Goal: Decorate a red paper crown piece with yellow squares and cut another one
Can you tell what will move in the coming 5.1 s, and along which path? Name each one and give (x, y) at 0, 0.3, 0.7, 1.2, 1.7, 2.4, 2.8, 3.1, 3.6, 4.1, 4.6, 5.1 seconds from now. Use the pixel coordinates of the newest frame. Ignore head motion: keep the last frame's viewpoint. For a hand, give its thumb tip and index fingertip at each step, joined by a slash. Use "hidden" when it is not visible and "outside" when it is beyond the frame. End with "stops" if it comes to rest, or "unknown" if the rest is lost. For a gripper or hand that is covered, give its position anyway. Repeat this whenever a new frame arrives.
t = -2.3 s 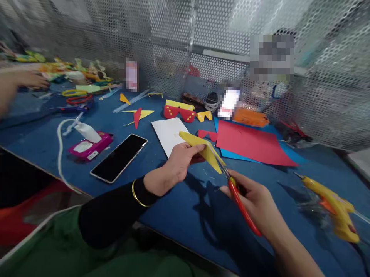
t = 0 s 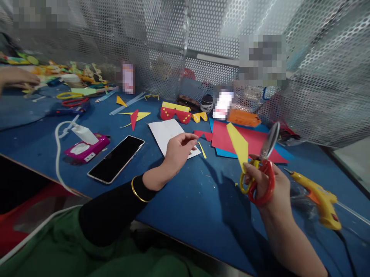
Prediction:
red and yellow handled scissors: (263, 163) (245, 165) (248, 165) (245, 167) (245, 166) (239, 167) (255, 162) (262, 164) (255, 165) (259, 164) (261, 164) (238, 168)
wide yellow paper triangle: (239, 144) (222, 152) (221, 158) (198, 116) (208, 125) (199, 125) stops
thin yellow paper strip: (202, 150) (202, 150) (202, 150) (202, 150) (202, 150) (207, 151) (241, 145) (242, 167) (234, 173) (234, 173) (236, 166) (223, 165)
left hand: (196, 140)/(197, 138) (215, 150)/(216, 132) (211, 148)/(211, 152) (192, 116)/(191, 116) (202, 128)/(204, 127) (196, 148)/(198, 149) (230, 146)/(224, 150) (231, 166)/(226, 169) (230, 163)/(228, 176) (227, 162)/(228, 177) (222, 160)/(219, 164) (221, 155)/(217, 154)
right hand: (243, 161)/(249, 158) (228, 170)/(232, 160) (232, 168)/(236, 159) (228, 170)/(232, 161) (228, 169)/(232, 162) (222, 171)/(227, 164) (238, 161)/(241, 157) (246, 160)/(245, 154) (237, 164)/(238, 158) (240, 164)/(243, 158) (241, 165)/(245, 159) (220, 172)/(226, 164)

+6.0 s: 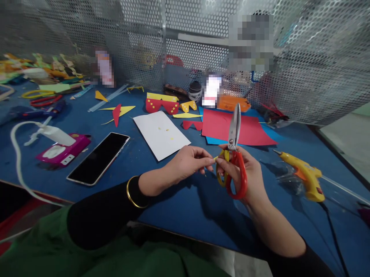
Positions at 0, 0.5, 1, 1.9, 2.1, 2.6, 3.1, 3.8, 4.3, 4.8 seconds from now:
red and yellow handled scissors: (233, 151) (229, 165) (225, 166) (224, 168) (227, 166) (225, 159) (226, 160) (237, 157) stops
thin yellow paper strip: (215, 159) (203, 143) (202, 143) (201, 146) (202, 146) (212, 165) (213, 167) (221, 156) (222, 155) (224, 155)
left hand: (216, 161)/(214, 163) (203, 145)/(205, 147) (201, 144)/(204, 146) (201, 147)/(204, 150) (204, 146)/(204, 149) (213, 156)/(211, 158) (214, 156)/(211, 159) (200, 153)/(199, 156) (200, 151)/(199, 154) (156, 113)/(158, 113)
right hand: (215, 158)/(220, 148) (217, 175)/(219, 162) (213, 178)/(215, 164) (215, 178)/(219, 176) (216, 173)/(218, 169) (209, 170)/(214, 156) (210, 170)/(214, 157) (220, 164)/(224, 152) stops

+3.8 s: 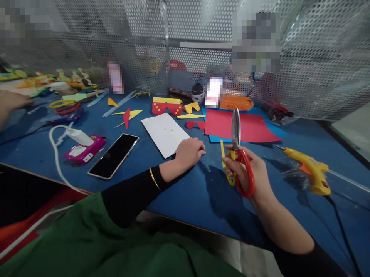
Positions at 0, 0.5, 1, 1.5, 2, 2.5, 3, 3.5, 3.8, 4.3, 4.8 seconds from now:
red and yellow handled scissors: (238, 152) (238, 150) (240, 150) (240, 151) (248, 147) (249, 146) (247, 148) (239, 150) (239, 151) (236, 152) (229, 154)
thin yellow paper strip: (223, 152) (224, 151) (225, 150) (225, 150) (232, 146) (233, 146) (232, 147) (225, 151) (226, 151) (223, 153) (217, 158)
glossy white paper sheet: (166, 134) (166, 134) (166, 134) (166, 134) (166, 134) (166, 134) (169, 128) (166, 134) (167, 133) (176, 145) (182, 149)
left hand: (204, 151)/(203, 153) (203, 148)/(203, 151) (161, 114)/(163, 115) (162, 123)/(164, 124) (207, 144)/(210, 148) (213, 148)/(212, 152) (174, 149)/(175, 144) (166, 154)/(162, 159) (167, 155)/(163, 157) (192, 169)/(187, 173) (213, 161)/(214, 162)
right hand: (221, 158)/(225, 148) (222, 158)/(227, 147) (222, 157)/(227, 147) (222, 159)/(227, 148) (231, 153)/(234, 144) (231, 153)/(235, 144) (230, 153)/(233, 146) (223, 158)/(227, 149) (223, 159)/(227, 148) (222, 160)/(225, 150) (214, 165)/(218, 153)

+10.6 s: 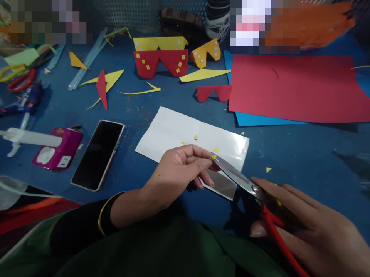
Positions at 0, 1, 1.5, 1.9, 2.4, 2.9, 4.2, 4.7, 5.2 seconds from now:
thin yellow paper strip: (211, 159) (200, 177) (200, 177) (199, 177) (199, 177) (201, 169) (212, 163) (201, 177) (201, 177)
left hand: (214, 159)/(213, 161) (215, 163)/(213, 166) (216, 163)/(214, 166) (215, 162)/(213, 165) (214, 163)/(213, 166) (212, 157)/(211, 159) (213, 163)/(215, 161) (215, 163)/(215, 169) (215, 163)/(216, 171)

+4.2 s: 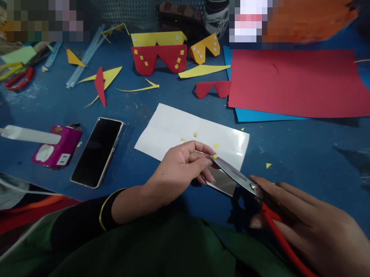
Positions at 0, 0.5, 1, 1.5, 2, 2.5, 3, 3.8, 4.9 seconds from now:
thin yellow paper strip: (211, 159) (200, 173) (201, 172) (200, 170) (203, 161) (212, 157) stops
left hand: (213, 159)/(215, 157) (215, 158)/(215, 164) (214, 159)/(215, 167) (214, 155)/(213, 160) (210, 152)/(213, 150) (209, 157)/(215, 153) (212, 157)/(214, 155) (214, 157)/(214, 166) (215, 158)/(213, 166)
right hand: (258, 210)/(248, 183) (258, 210)/(248, 182) (258, 211)/(247, 183) (256, 210)/(251, 180) (254, 214)/(249, 183) (256, 212)/(248, 180) (257, 211)/(247, 183) (252, 214)/(248, 180) (259, 213)/(249, 183)

